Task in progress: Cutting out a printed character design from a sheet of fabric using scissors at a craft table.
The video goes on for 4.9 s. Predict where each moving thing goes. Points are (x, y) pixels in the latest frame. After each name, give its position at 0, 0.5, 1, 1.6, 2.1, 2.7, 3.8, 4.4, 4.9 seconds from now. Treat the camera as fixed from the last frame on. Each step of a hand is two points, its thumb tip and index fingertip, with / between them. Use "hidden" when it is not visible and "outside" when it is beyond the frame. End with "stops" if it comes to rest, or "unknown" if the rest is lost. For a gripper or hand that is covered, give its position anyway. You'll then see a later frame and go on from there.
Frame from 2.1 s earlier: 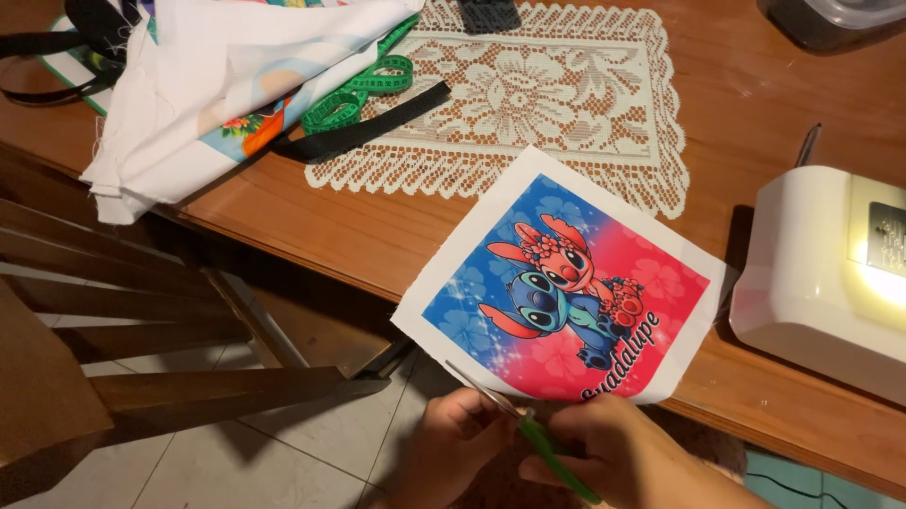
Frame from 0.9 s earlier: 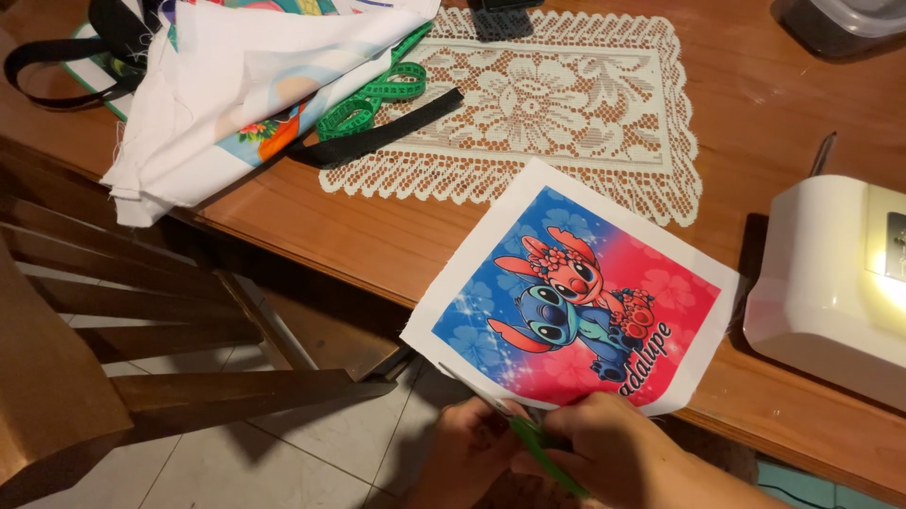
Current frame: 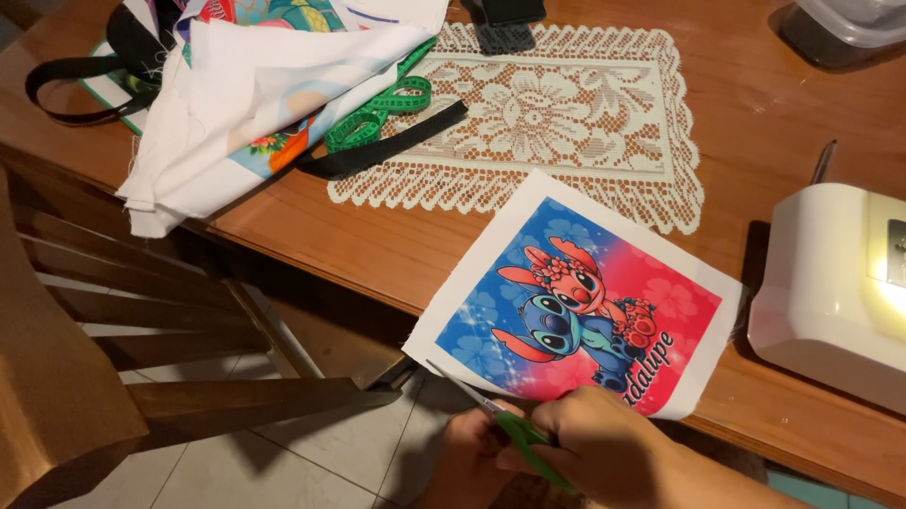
printed cartoon fabric square: (575, 311) (575, 314) (575, 315) (575, 316) (575, 316) (582, 310) (536, 273) (562, 286) (566, 274)
green-handled scissors: (504, 416) (485, 407) (478, 405) (472, 401) (465, 396) (558, 283) (516, 368) (671, 328) (815, 292)
left hand: (535, 447)/(523, 439) (530, 443)/(524, 441) (523, 453)/(523, 447) (526, 449)/(509, 460) (505, 451)/(503, 448) (418, 402)/(408, 388) (467, 375)/(461, 321) (610, 200)/(601, 168) (622, 178)/(627, 169)
right hand: (503, 462)/(558, 461) (485, 454)/(550, 456) (473, 449)/(546, 453) (470, 444)/(543, 441) (462, 441)/(541, 424) (558, 328)/(608, 298) (526, 390)/(535, 363) (607, 481)/(593, 451) (780, 343)/(764, 330)

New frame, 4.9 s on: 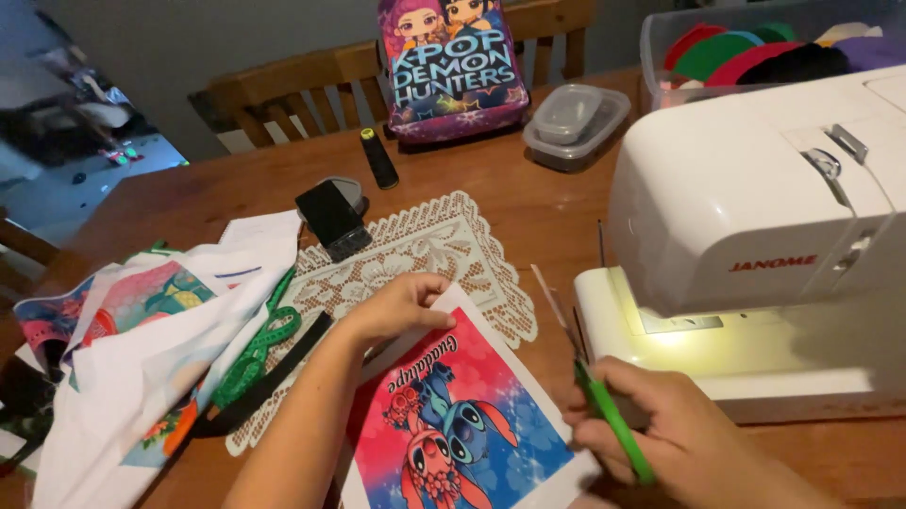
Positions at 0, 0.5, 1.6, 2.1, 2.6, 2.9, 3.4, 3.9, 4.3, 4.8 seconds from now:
printed cartoon fabric square: (446, 421) (422, 405) (416, 413) (418, 412) (417, 412) (415, 412) (418, 414) (420, 417) (426, 415) (445, 413)
green-handled scissors: (585, 372) (494, 342) (486, 365) (486, 367) (483, 365) (483, 365) (482, 368) (482, 368) (489, 358) (557, 332)
left hand: (454, 322)/(453, 314) (427, 324)/(435, 328) (429, 337)/(420, 347) (431, 340)/(432, 347) (428, 339)/(431, 350) (420, 330)/(407, 356) (426, 344)/(437, 349) (428, 349)/(442, 351) (429, 342)/(438, 352) (432, 290)/(436, 284)
right hand: (574, 430)/(577, 415) (488, 391)/(531, 373) (482, 410)/(497, 375) (483, 416)/(516, 391) (483, 408)/(518, 389) (484, 408)/(520, 387) (481, 416)/(512, 393) (481, 416)/(504, 390) (483, 397)/(493, 365) (529, 389)/(526, 338)

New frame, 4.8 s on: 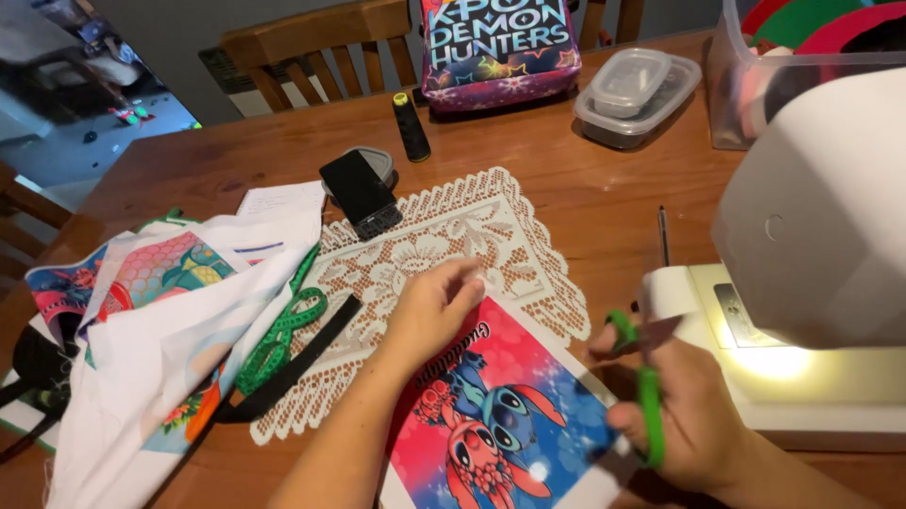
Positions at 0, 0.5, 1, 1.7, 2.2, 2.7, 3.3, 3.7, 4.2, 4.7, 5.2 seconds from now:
printed cartoon fabric square: (488, 417) (493, 420) (495, 414) (494, 398) (498, 404) (498, 407) (503, 408) (506, 413) (507, 416) (508, 423) (509, 427)
green-handled scissors: (644, 346) (862, 481) outside outside outside outside outside outside outside outside outside
left hand: (479, 281)/(480, 274) (539, 442)/(547, 382) outside outside outside outside outside outside outside outside outside
right hand: (616, 417)/(598, 348) outside/(729, 489) outside outside outside outside outside outside outside outside outside

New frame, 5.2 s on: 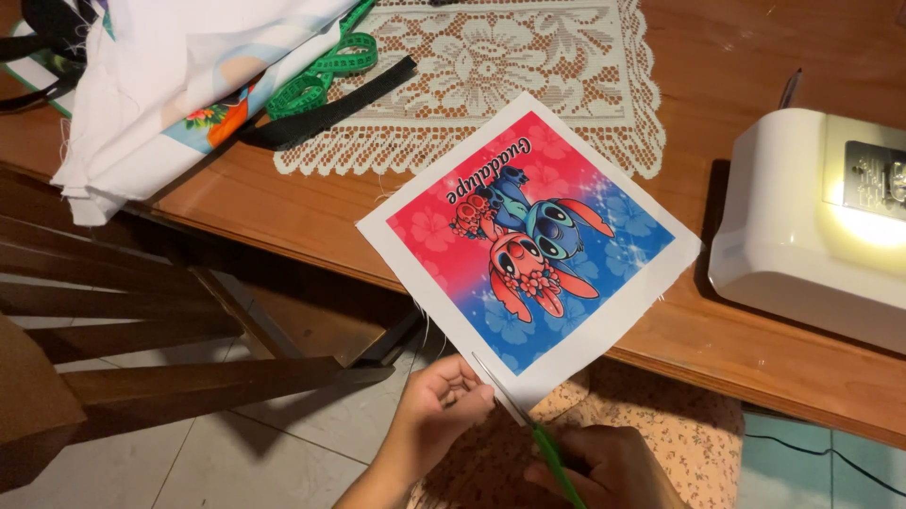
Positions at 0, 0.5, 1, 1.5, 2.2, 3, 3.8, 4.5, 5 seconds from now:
printed cartoon fabric square: (527, 246) (528, 253) (528, 259) (529, 264) (529, 266) (531, 269) (531, 272) stops
green-handled scissors: (535, 426) (530, 422) (527, 424) (518, 416) (521, 416) (506, 405) (493, 396) (488, 392) (485, 387)
left hand: (491, 392)/(484, 401) (493, 392)/(486, 405) (492, 397)/(485, 410) (498, 409)/(485, 421) (480, 396)/(475, 401) (478, 388)/(466, 401) (487, 394)/(470, 408) (489, 396)/(485, 401) (495, 392)/(491, 395)
right hand: (524, 466)/(546, 478) (517, 464)/(563, 482) (517, 460)/(564, 478) (516, 465)/(567, 469) (513, 458)/(562, 472) (502, 454)/(557, 458) (490, 446)/(542, 443) (486, 439)/(514, 439) (486, 432)/(536, 430)

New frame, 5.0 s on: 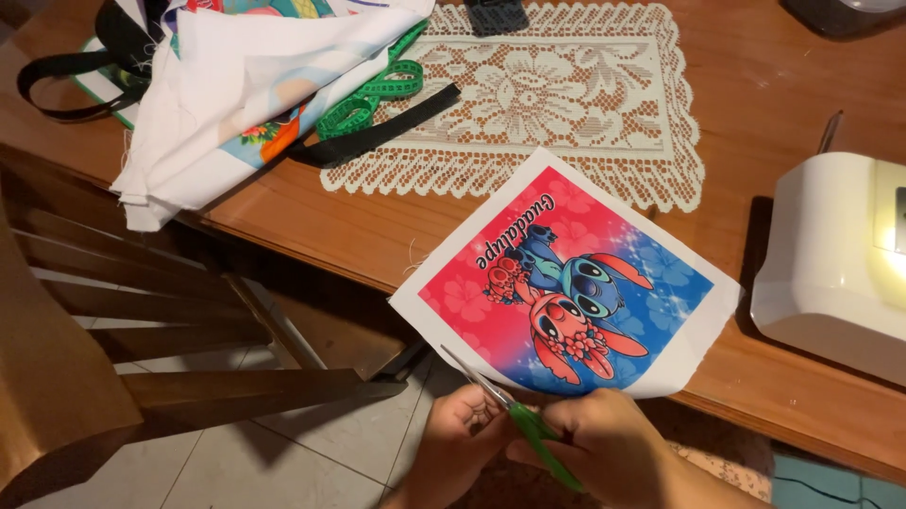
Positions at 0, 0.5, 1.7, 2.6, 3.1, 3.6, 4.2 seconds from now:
green-handled scissors: (512, 407) (502, 403) (488, 390) (474, 382) (466, 373) (454, 366) (449, 360)
left hand: (524, 412)/(519, 416) (522, 414)/(525, 409) (528, 427)/(524, 418) (522, 427)/(514, 418) (528, 428)/(515, 428) (522, 424)/(514, 408) (530, 430)/(528, 409)
right hand: (514, 452)/(563, 454) (498, 450)/(565, 458) (485, 431)/(550, 439) (466, 419)/(539, 434) (458, 413)/(535, 425) (442, 406)/(529, 404) (435, 402)/(521, 406)

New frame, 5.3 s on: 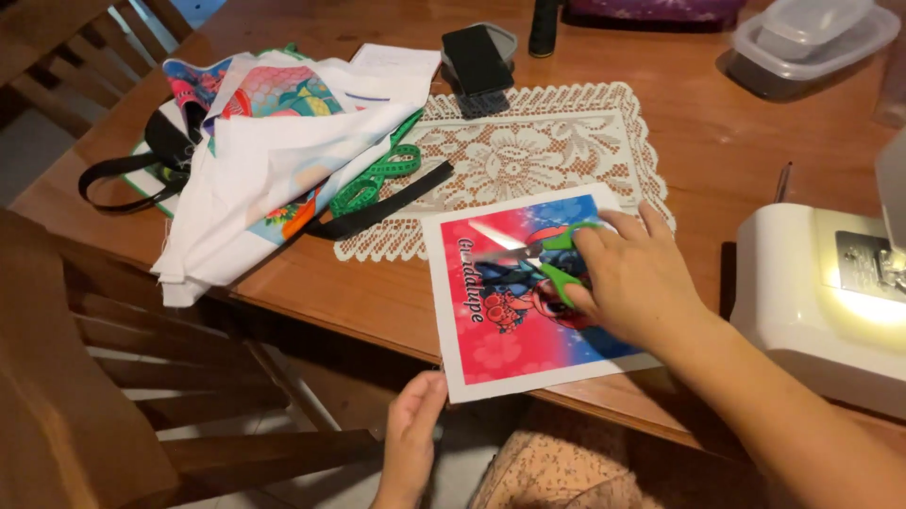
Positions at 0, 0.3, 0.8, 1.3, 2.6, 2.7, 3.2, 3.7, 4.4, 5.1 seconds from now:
printed cartoon fabric square: (538, 293) (532, 290) (550, 288) (550, 292) (550, 295) (551, 295) (551, 301) (552, 302) (553, 308) (552, 315)
green-handled scissors: (535, 253) (552, 249) outside (572, 480) (581, 491) (581, 492) (577, 484) (576, 483) (571, 478) (563, 470)
left hand: (444, 381)/(457, 390) (516, 412)/(527, 401) (521, 421)/(519, 431) (528, 431)/(525, 441) (533, 435)/(528, 447) (533, 435)/(528, 448) (537, 444)/(533, 454) (539, 447)/(534, 456) (544, 454)/(538, 465) (553, 468)/(544, 478)
right hand: (566, 293)/(586, 252) (564, 295)/(596, 272) outside outside outside outside outside outside outside outside

